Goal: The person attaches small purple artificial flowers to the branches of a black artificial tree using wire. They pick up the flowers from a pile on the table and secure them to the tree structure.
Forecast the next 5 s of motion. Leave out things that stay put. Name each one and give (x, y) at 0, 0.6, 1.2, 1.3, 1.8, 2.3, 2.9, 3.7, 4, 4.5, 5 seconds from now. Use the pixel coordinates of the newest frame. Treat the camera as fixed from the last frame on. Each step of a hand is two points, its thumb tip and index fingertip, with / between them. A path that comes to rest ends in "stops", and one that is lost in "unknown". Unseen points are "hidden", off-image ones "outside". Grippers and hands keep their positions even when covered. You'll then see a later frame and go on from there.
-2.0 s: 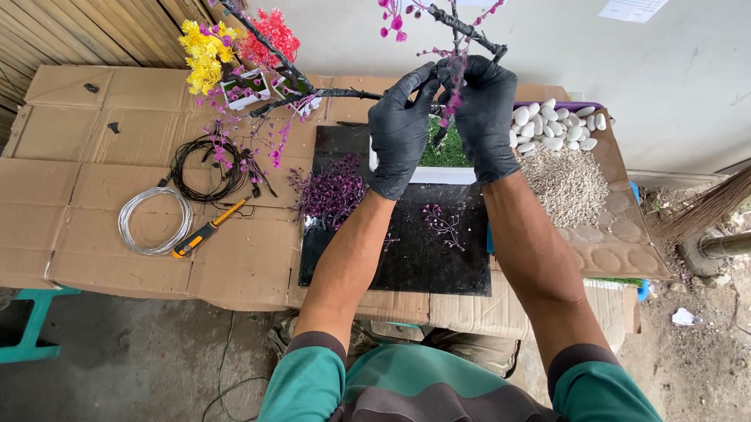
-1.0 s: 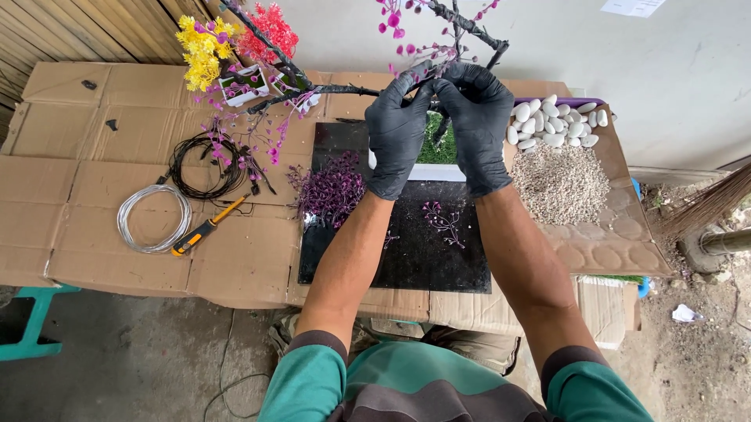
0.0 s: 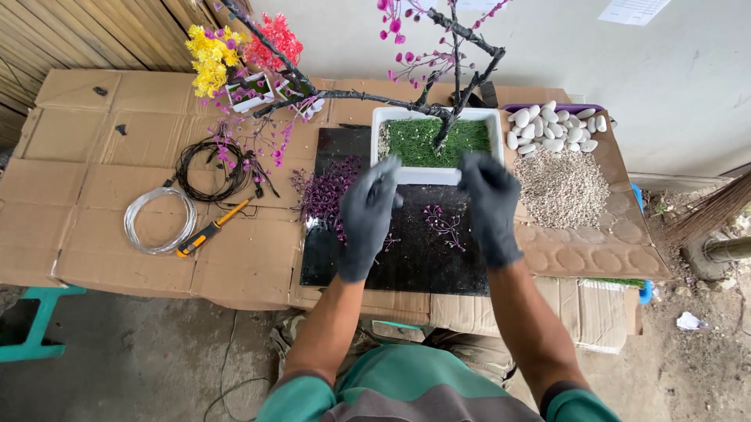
purple flower sprig: (442, 224) (442, 224) (442, 224) (442, 224) (442, 224) (442, 224) (450, 221) (414, 238) (409, 241) (405, 238) (408, 232)
left hand: (393, 175)/(390, 159) (411, 288)/(414, 266) (422, 294)/(433, 253) (418, 298)/(447, 275) (440, 274)/(432, 296) (390, 272)/(383, 248) (392, 280)/(395, 272) (436, 260)/(432, 250) (427, 253)/(426, 250) (426, 252)/(423, 245) (430, 269)/(431, 266)
right hand: (458, 157)/(455, 164) (428, 290)/(423, 276) (398, 317)/(382, 272) (400, 327)/(376, 289) (383, 288)/(388, 284) (442, 269)/(446, 254) (467, 252)/(469, 249) (445, 263)/(441, 268) (439, 266)/(438, 267) stops

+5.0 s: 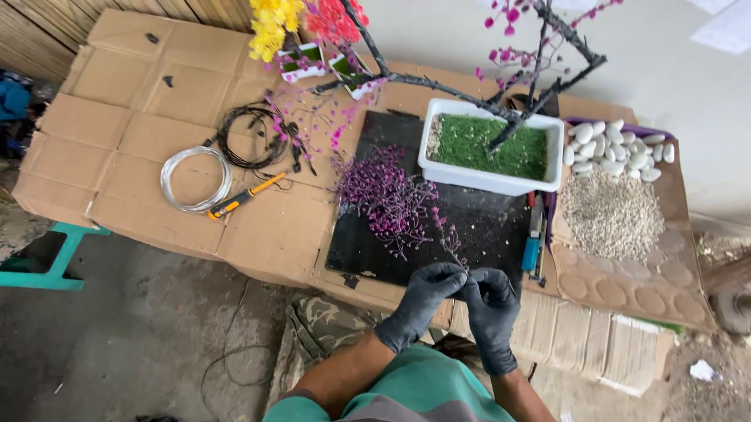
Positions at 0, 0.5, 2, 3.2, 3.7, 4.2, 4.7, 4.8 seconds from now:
purple flower sprig: (447, 237) (448, 242) (497, 250) (507, 262) (482, 258) (445, 176) outside outside
left hand: (464, 278)/(465, 275) (459, 278)/(459, 275) (386, 129)/(385, 102) (407, 93)/(406, 72) (403, 104)/(405, 85) (354, 122)/(361, 110) (352, 68)/(348, 31) (352, 66)/(352, 31)
right hand: (470, 278)/(470, 280) (462, 282)/(464, 281) (480, 290)/(484, 281) (481, 291)/(483, 289) (466, 290)/(467, 288) (432, 221)/(436, 217) (399, 46)/(391, 56) (393, 37)/(387, 47)

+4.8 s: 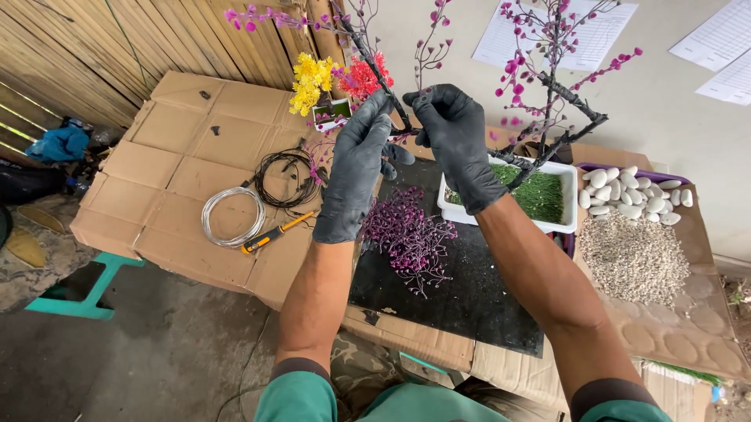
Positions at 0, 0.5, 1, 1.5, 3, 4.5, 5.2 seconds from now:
purple flower sprig: (432, 42) (422, 30) (409, 38) (400, 39) (402, 48) hidden hidden
left hand: (381, 121)/(382, 92) (390, 112)/(385, 93) (396, 107)/(387, 92) (395, 108)/(386, 95) (393, 108)/(383, 95) (393, 295)/(396, 291) (415, 298)/(416, 285)
right hand: (416, 97)/(411, 104) (399, 78)/(399, 78) (394, 77)/(394, 81) (391, 80)/(392, 82) (387, 90)/(392, 96) (503, 335)/(499, 340) (460, 290)/(459, 281)

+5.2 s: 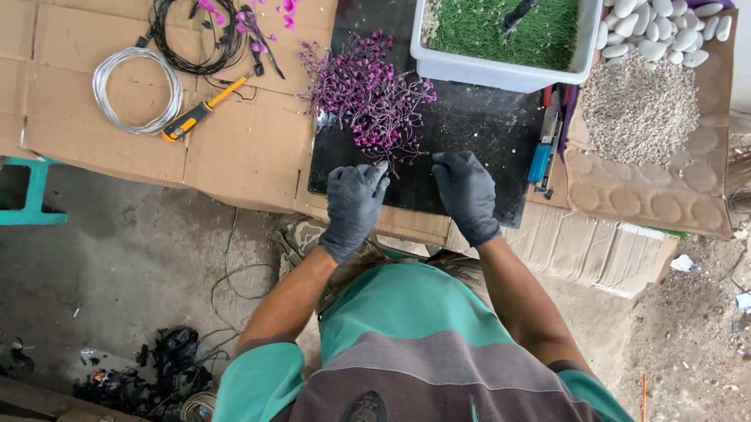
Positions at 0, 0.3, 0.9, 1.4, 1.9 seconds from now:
purple flower sprig: hidden (395, 146) (450, 146) (450, 189) (490, 138)
small purple flower sprig: hidden hidden (447, 144) (437, 184) (457, 180)
left hand: (386, 180)/(386, 164) (402, 179)/(395, 163) (385, 140)/(380, 128) (416, 173)/(429, 126) (431, 170)/(437, 161)
right hand: (437, 166)/(437, 156) (425, 159)/(426, 151) (478, 197)/(481, 192) (472, 210)/(475, 211) (513, 170)/(508, 170)

